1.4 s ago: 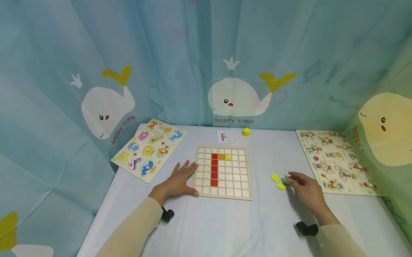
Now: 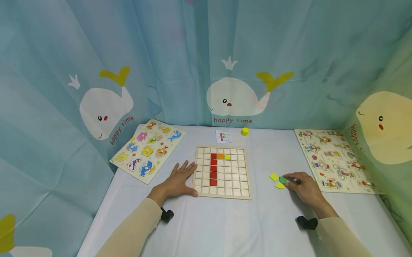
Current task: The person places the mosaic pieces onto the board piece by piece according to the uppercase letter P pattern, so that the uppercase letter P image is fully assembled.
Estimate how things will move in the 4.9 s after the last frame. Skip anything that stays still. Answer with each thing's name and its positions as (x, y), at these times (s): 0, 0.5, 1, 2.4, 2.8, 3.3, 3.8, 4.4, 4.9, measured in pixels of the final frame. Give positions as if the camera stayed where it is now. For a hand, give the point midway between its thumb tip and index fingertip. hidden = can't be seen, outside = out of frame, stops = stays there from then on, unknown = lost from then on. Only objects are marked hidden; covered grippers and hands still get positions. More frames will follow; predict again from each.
green square tile: (283, 180) (285, 178) (281, 172) (228, 162) (224, 165) (221, 169) stops
right hand: (293, 181) (294, 178) (292, 172) (238, 161) (233, 166) (230, 169) (230, 168) (233, 165) (252, 160)

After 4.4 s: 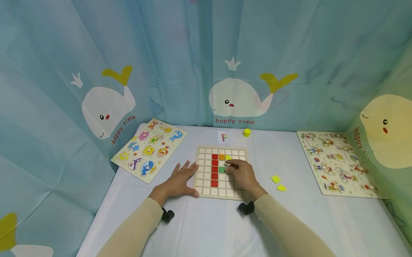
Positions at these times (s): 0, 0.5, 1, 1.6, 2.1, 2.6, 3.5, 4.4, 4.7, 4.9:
yellow quarter-circle tile: (281, 188) (281, 188) (281, 188) (281, 188) (280, 188) (280, 188) (277, 188) (279, 183) (272, 175) (262, 170)
right hand: (235, 166) (253, 162) (281, 171) (287, 185) (287, 188) (287, 189) (283, 189) (286, 185) (279, 176) (268, 171)

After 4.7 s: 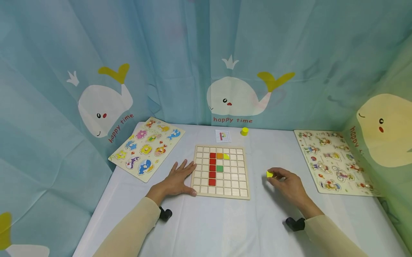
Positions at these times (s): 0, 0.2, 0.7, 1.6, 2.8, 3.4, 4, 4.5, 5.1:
yellow quarter-circle tile: (270, 174) (259, 168) (234, 165) (227, 168) stops
right hand: (276, 175) (266, 169) (240, 166) (233, 170) (242, 162) (277, 164) (279, 176) (280, 178) (280, 175)

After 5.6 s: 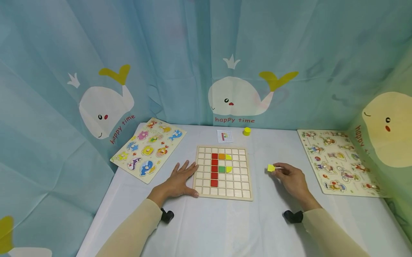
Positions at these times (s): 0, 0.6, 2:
yellow square tile: (271, 168) (248, 159) (229, 163)
right hand: (281, 169) (260, 159) (240, 163)

